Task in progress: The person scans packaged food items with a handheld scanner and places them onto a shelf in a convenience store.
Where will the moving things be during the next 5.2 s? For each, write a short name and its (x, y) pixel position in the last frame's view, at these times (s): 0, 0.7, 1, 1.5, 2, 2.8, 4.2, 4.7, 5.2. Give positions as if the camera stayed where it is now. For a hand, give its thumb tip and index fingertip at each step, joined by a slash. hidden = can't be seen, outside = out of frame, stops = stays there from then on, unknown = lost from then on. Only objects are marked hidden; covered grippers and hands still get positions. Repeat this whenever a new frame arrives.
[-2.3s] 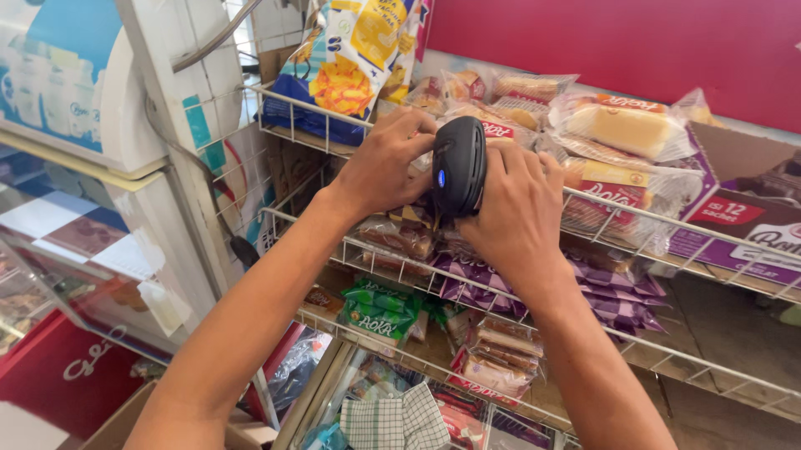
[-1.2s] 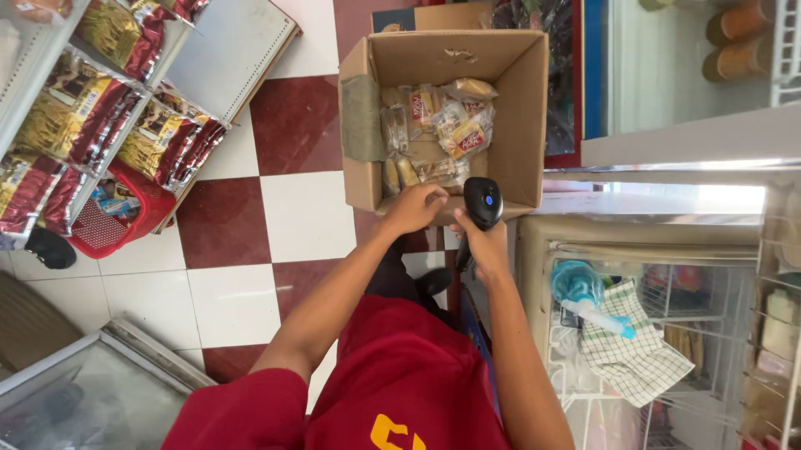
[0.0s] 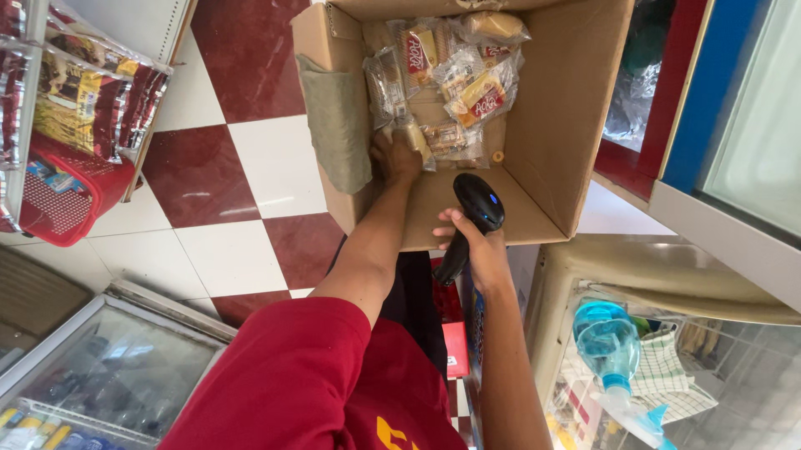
black handheld barcode scanner: (474, 212) (483, 202) (481, 198) (514, 211) (512, 303) (625, 434) (608, 434) outside outside
orange-label Aoka bread pack: (417, 141) (428, 139) (442, 136) (443, 158) (426, 329) (536, 437) outside outside outside
orange-label Aoka bread pack: hidden hidden (430, 160) (466, 173) (468, 266) (622, 376) (636, 311) stops
left hand: (412, 151)/(402, 132) (417, 126)/(402, 110) (423, 127)/(410, 125) (406, 145)/(404, 145) (400, 262)/(405, 248) (532, 360)/(545, 347) outside outside outside/(593, 436)
right hand: (456, 214)/(449, 211) (463, 204)/(458, 200) (463, 201)/(455, 198) (488, 209)/(492, 198) (465, 311)/(484, 281) (600, 410)/(616, 414) (584, 427)/(588, 412) outside outside

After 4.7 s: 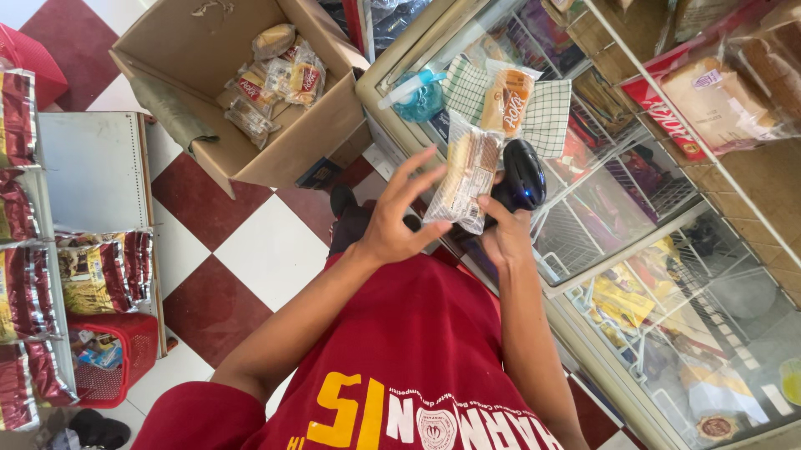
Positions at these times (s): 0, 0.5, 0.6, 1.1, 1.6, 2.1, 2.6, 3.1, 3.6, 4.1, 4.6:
black handheld barcode scanner: (522, 177) (522, 183) (509, 183) (475, 170) (432, 165) (403, 158) (359, 189) (329, 205) (386, 180) (526, 159) hidden
orange-label Aoka bread pack: (466, 172) (410, 151) (403, 153) (365, 154) (321, 153) (300, 151) (271, 135) (268, 134) (295, 142) (399, 94) hidden
left hand: (454, 241)/(456, 188) (422, 180)/(416, 147) (420, 174)/(406, 146) (375, 176)/(366, 143) (337, 168)/(344, 150) (309, 159)/(332, 149) (283, 138)/(302, 122) (277, 136)/(306, 126) (325, 155)/(305, 114) (369, 140)/(337, 61) unknown
right hand: (478, 202)/(495, 183) (480, 202)/(494, 179) (460, 201)/(479, 181) (416, 183)/(443, 169) (375, 173)/(397, 165) (352, 170)/(366, 167) (327, 202)/(334, 199) (299, 223)/(306, 222) (347, 190)/(359, 167) (464, 156)/(503, 131) unknown

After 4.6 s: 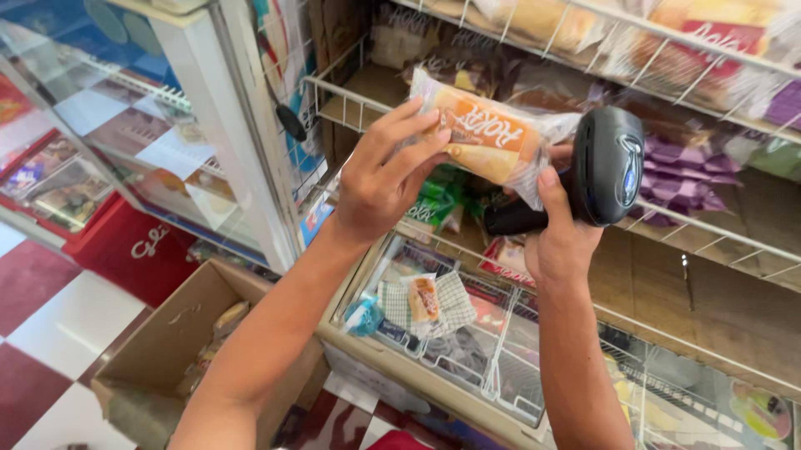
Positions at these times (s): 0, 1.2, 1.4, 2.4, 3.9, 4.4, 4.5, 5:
black handheld barcode scanner: (601, 169) outside outside (463, 314) (399, 359) (366, 372) (368, 361) (358, 343)
orange-label Aoka bread pack: (482, 132) outside outside hidden hidden hidden hidden hidden
orange-label Aoka bread pack: (424, 300) (424, 300) (424, 300) (422, 304) (365, 381) (357, 396) (350, 392) (341, 398)
left hand: (444, 158)/(447, 137) outside outside (424, 331)/(412, 303) (348, 381)/(345, 363) (317, 398)/(326, 385) (310, 398)/(315, 385) (332, 412)/(325, 394)
right hand: (543, 177)/(557, 154) (576, 21)/outside (571, 25)/outside (446, 327)/(451, 323) (378, 383)/(381, 355) (346, 392)/(347, 383) (347, 385)/(350, 376) (344, 364)/(348, 356)

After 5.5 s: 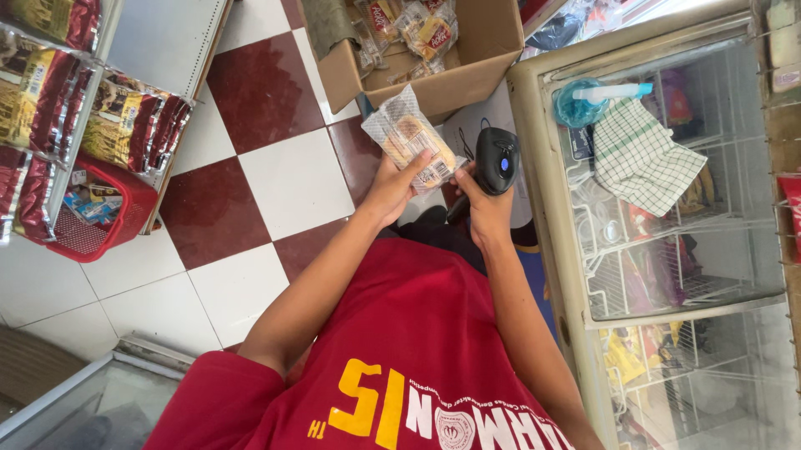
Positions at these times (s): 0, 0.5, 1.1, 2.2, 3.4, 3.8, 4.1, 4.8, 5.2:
black handheld barcode scanner: (494, 162) (495, 161) (486, 174) (509, 156) (535, 173) (529, 171) (526, 167) (482, 192) (495, 195)
orange-label Aoka bread pack: (412, 140) (423, 154) (450, 196) (440, 182) (455, 164) (454, 138) (447, 137) (448, 117) (456, 119)
left hand: (423, 152)/(419, 135) (418, 149)/(430, 150) (420, 156)/(416, 149) (425, 160)/(427, 160) (407, 134)/(414, 126) (414, 141)/(440, 143) (462, 158)/(461, 142) (453, 127)/(463, 120) (459, 132)/(468, 120)
right hand: (458, 175)/(468, 165) (454, 172)/(466, 167) (465, 199)/(473, 186) (472, 174)/(486, 163) (496, 180)/(514, 170) (490, 174)/(506, 169) (484, 168)/(494, 170) (449, 196)/(454, 190) (459, 196)/(464, 193)

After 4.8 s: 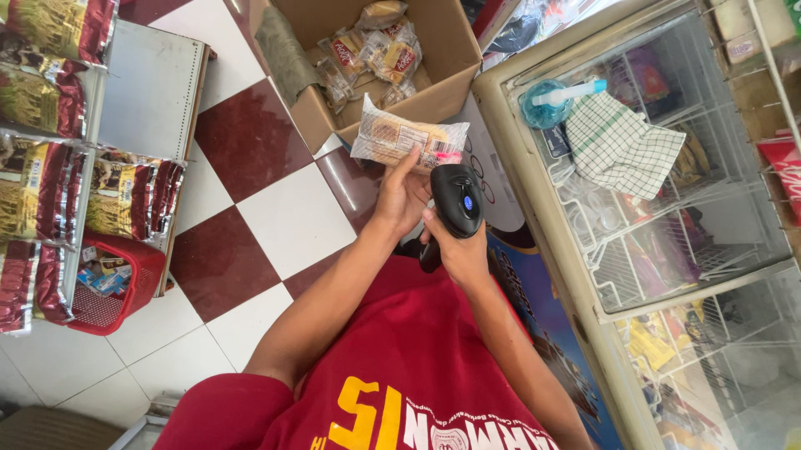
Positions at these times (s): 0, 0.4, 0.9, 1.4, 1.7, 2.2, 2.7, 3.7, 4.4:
black handheld barcode scanner: (456, 202) (468, 203) (578, 196) outside outside hidden hidden (719, 76) (439, 116)
orange-label Aoka bread pack: (408, 140) (416, 140) (511, 143) outside outside hidden hidden hidden hidden
left hand: (414, 149)/(424, 138) (421, 151)/(429, 137) (497, 164)/(502, 103) (748, 141)/outside unknown
right hand: (424, 214)/(429, 207) (434, 211)/(439, 207) (526, 197)/(550, 179) outside outside unknown

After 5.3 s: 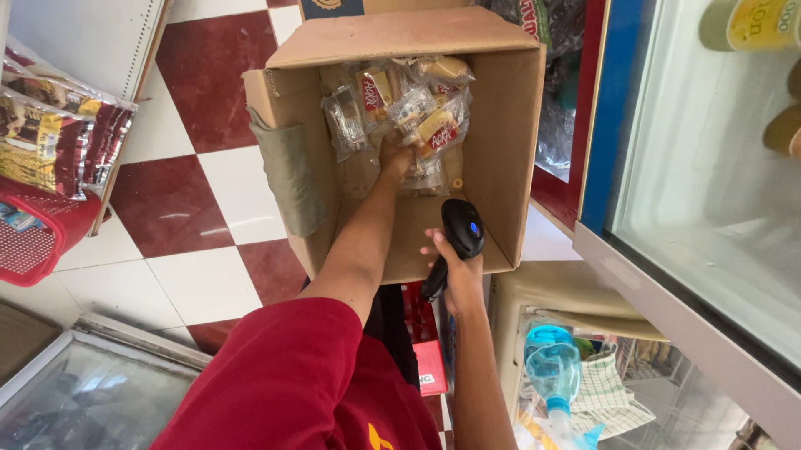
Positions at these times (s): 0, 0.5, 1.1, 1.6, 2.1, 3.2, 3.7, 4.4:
black handheld barcode scanner: (459, 234) (457, 222) (458, 222) (486, 248) (573, 431) outside (588, 449) outside
yellow and red Aoka bread pack: (438, 130) (438, 121) (419, 132) (411, 221) outside outside outside outside
small clear-wrapped bread pack: (412, 110) (417, 106) (408, 107) (385, 157) (441, 316) (491, 394) (512, 413) outside
left hand: (418, 142)/(401, 129) (411, 121)/(407, 121) (397, 123)/(394, 130) (355, 193)/(352, 196) (379, 360)/(385, 357) (482, 399)/(491, 376) (504, 404)/(507, 402) outside
right hand: (437, 237)/(441, 227) (437, 223)/(434, 219) (440, 225)/(437, 221) (454, 246)/(456, 235) (521, 414)/(556, 400) outside (568, 442)/(575, 433) outside

